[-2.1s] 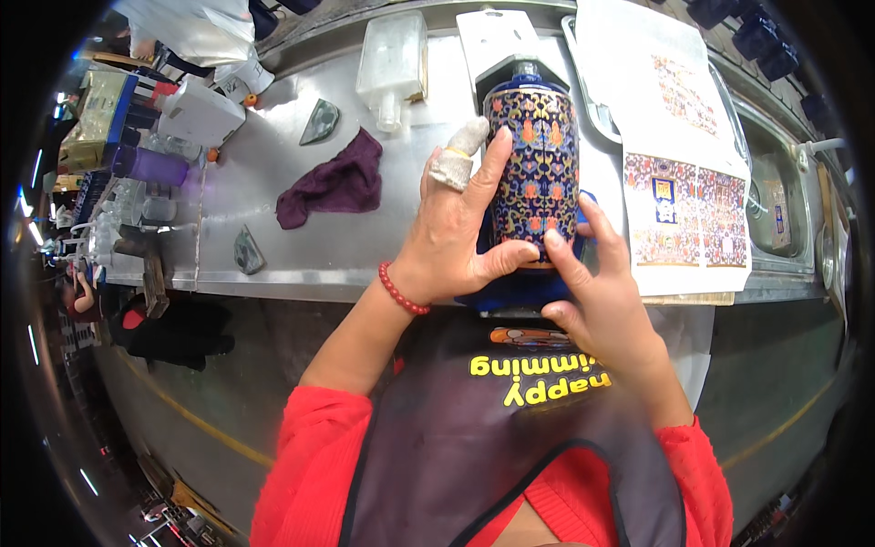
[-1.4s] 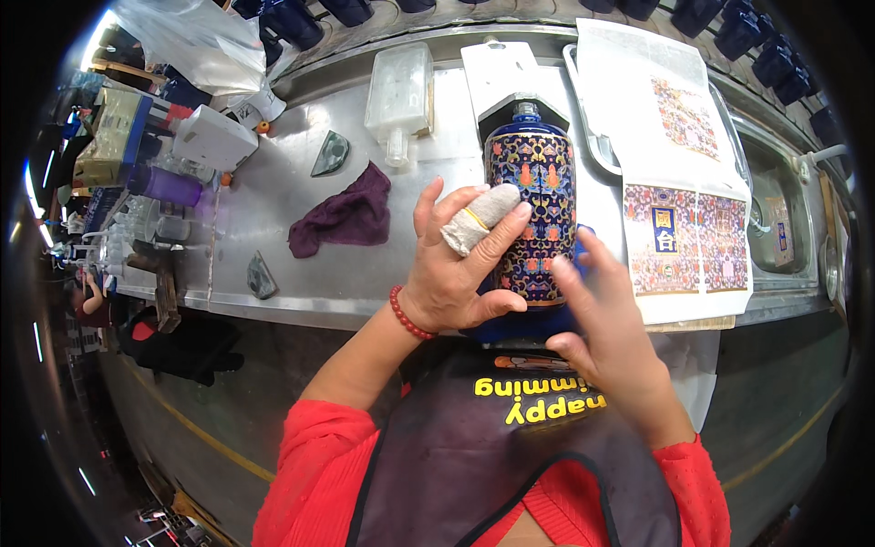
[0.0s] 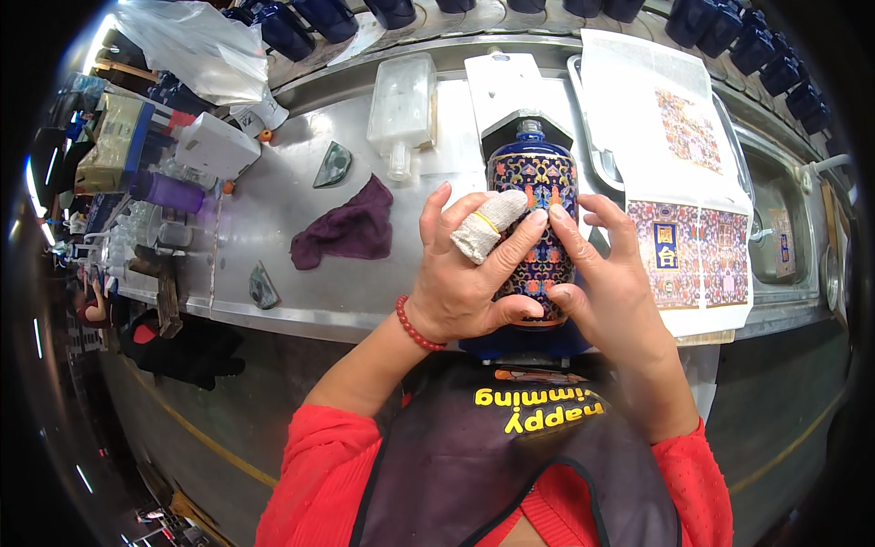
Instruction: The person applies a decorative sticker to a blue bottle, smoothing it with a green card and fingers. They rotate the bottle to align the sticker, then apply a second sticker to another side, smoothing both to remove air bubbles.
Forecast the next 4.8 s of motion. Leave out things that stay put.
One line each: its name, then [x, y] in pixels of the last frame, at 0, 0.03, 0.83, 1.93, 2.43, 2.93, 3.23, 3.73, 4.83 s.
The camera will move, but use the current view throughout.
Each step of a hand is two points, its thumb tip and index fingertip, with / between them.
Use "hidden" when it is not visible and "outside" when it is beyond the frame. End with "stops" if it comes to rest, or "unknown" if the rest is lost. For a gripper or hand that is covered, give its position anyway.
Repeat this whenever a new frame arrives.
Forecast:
green scraper card: hidden hidden hidden [628, 214] [567, 119] [570, 307] [601, 315] [590, 306] [601, 317]
left hand: [547, 317]/[533, 214] [547, 317]/[534, 214] [548, 282]/[527, 172] [558, 251]/[532, 165] [525, 273]/[473, 168] [538, 364]/[520, 272] [537, 365]/[527, 290] [541, 366]/[532, 296] [525, 337]/[528, 297]
right hand: [545, 292]/[553, 214] [545, 291]/[554, 213] [555, 266]/[562, 191] [623, 173]/[616, 178] [563, 135]/[565, 115] [578, 329]/[575, 311] [584, 321]/[595, 300] [589, 296]/[591, 285] [600, 321]/[604, 308]

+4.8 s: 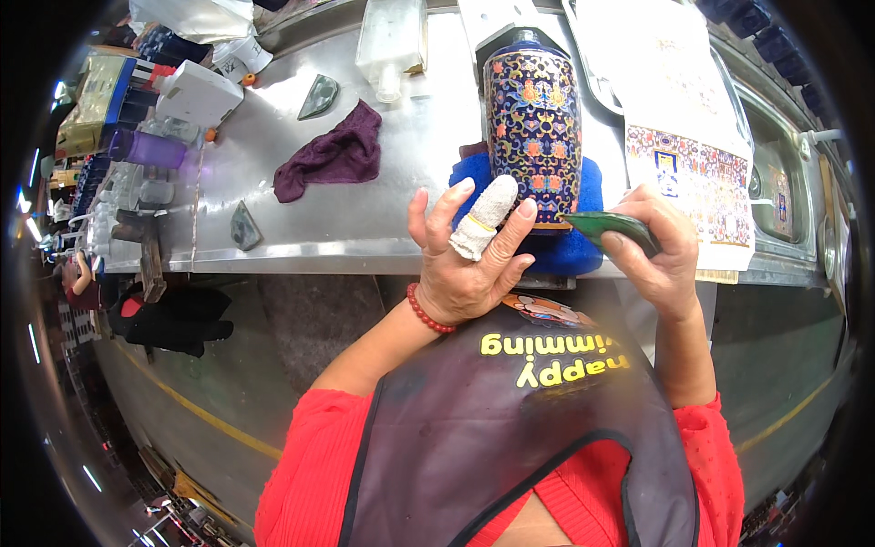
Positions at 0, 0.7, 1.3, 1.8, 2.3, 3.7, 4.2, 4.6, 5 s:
green scraper card: [608, 231] [609, 232] [538, 115] [616, 169] [612, 164] hidden hidden [525, 163] [563, 135]
left hand: [526, 256]/[529, 210] [528, 262]/[534, 223] [531, 263]/[485, 163] [558, 262]/[531, 158] [551, 249]/[529, 154] [553, 189]/[523, 95] [586, 226]/[566, 129] [552, 248]/[507, 138] [543, 241]/[486, 141]
right hand: [607, 236]/[612, 222] [602, 233]/[607, 218] [549, 118]/[531, 97] [610, 160]/[613, 153] [604, 158]/[611, 151] [592, 155]/[561, 100] [605, 141]/[596, 95] [556, 172]/[547, 160] [565, 145]/[553, 124]

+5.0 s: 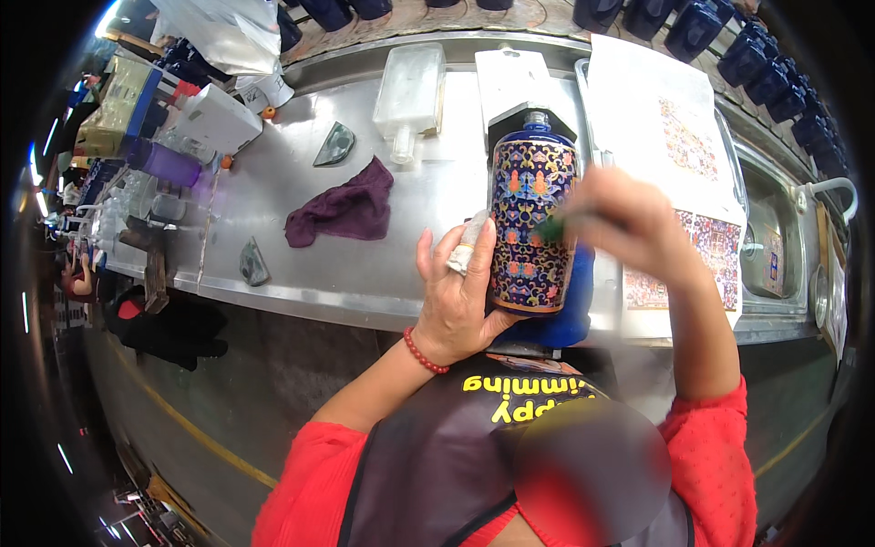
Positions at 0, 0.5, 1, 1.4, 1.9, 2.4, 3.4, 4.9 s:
green scraper card: [561, 227] [532, 307] [583, 209] [534, 347] [570, 142] [549, 188] [631, 214] [618, 200]
left hand: [535, 312]/[490, 220] [535, 307]/[493, 219] [538, 312]/[493, 215] [530, 313]/[490, 219] [533, 310]/[492, 240] [535, 308]/[504, 236] [536, 210]/[565, 158] [514, 267]/[506, 162]
right hand: [561, 236]/[552, 217] [565, 265]/[555, 263] [585, 267]/[579, 250] [555, 341]/[545, 326] [564, 158]/[563, 148] [549, 198]/[546, 183] [634, 195]/[630, 193] [622, 181]/[616, 182]

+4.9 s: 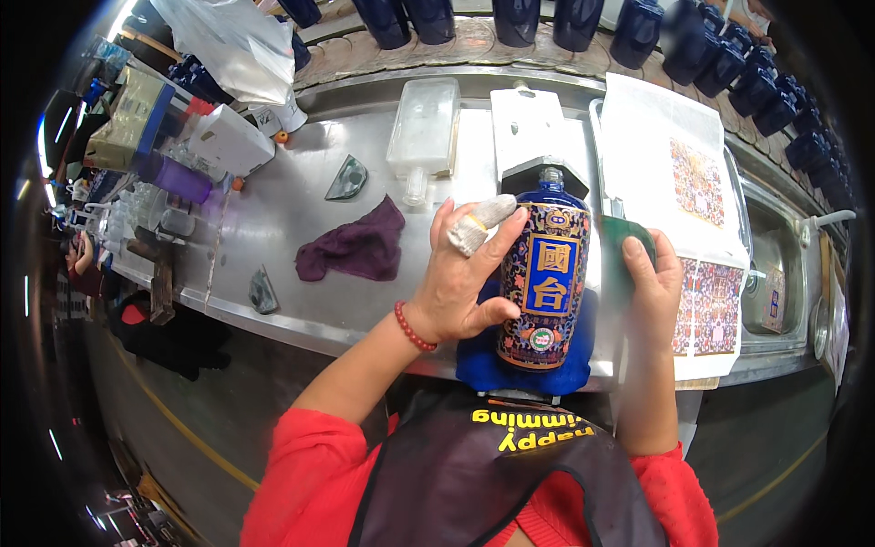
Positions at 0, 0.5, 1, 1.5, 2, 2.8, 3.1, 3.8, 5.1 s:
green scraper card: [625, 254] [581, 251] [552, 282] [622, 228] hidden hidden hidden hidden hidden
left hand: [520, 323]/[518, 216] [517, 273]/[524, 191] [534, 368]/[525, 284] [527, 357]/[495, 278] [524, 355]/[490, 280] [520, 358]/[488, 278] [516, 365]/[482, 274] [530, 359]/[529, 268] [541, 322]/[518, 209]
right hand: [630, 236]/[624, 235] [576, 251]/[575, 233] [563, 277]/[555, 262] [624, 215]/[625, 209] [599, 246]/[581, 207] [602, 245]/[585, 208] [607, 258]/[596, 214] [589, 288]/[594, 242] [562, 294]/[583, 231]

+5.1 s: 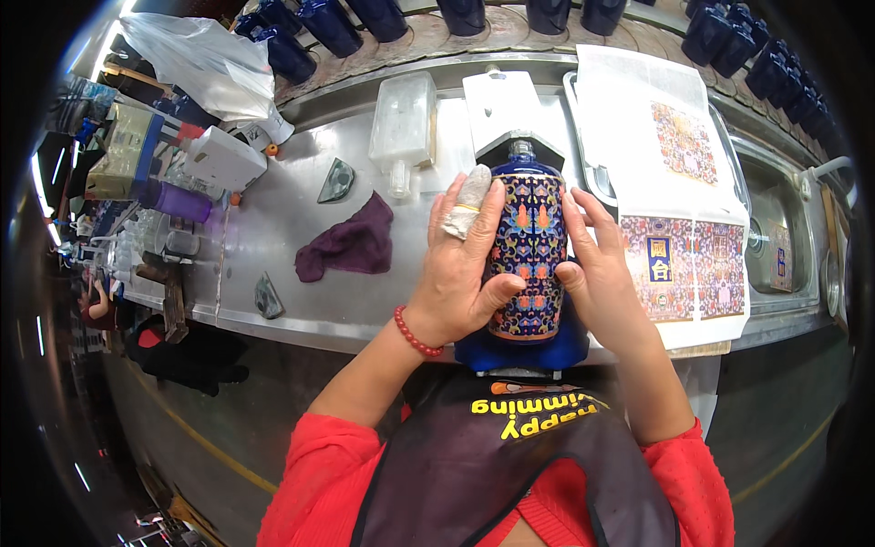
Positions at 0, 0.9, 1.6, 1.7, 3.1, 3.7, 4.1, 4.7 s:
left hand: [526, 294]/[492, 186] [552, 293]/[518, 174] [549, 336]/[510, 210] [550, 339]/[512, 213] [557, 326]/[516, 203] [561, 300]/[514, 179] [561, 289]/[517, 175] [572, 324]/[544, 203]
right hand: [549, 266]/[563, 200] [542, 250]/[551, 186] [540, 293]/[548, 225] [540, 296]/[548, 228] [541, 279]/[551, 211] [540, 254]/[551, 186] [543, 252]/[550, 187] [552, 257]/[553, 192]

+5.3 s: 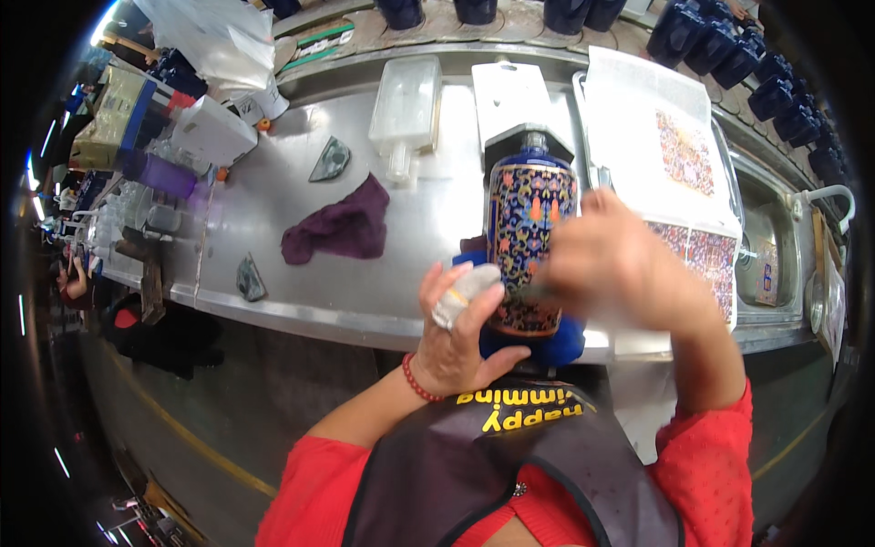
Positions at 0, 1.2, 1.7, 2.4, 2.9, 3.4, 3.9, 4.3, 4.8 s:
green scraper card: [537, 290] hidden [595, 212] [519, 353] [555, 291] [606, 270] [566, 301] [557, 336] [591, 297]
left hand: [525, 347]/[501, 286] [565, 347]/[531, 224] [566, 371]/[570, 299] [530, 359]/[494, 259] [528, 364]/[501, 278] [531, 335]/[538, 271] [528, 324]/[521, 252] [529, 326]/[495, 238] [526, 339]/[488, 246]
right hand: [537, 271]/[543, 262] [576, 266]/[571, 214] [595, 236]/[596, 204] [551, 337]/[542, 330] [560, 312]/[564, 293] [616, 252]/[608, 243] [561, 314]/[569, 298] [563, 327]/[567, 314] [576, 321]/[583, 305]

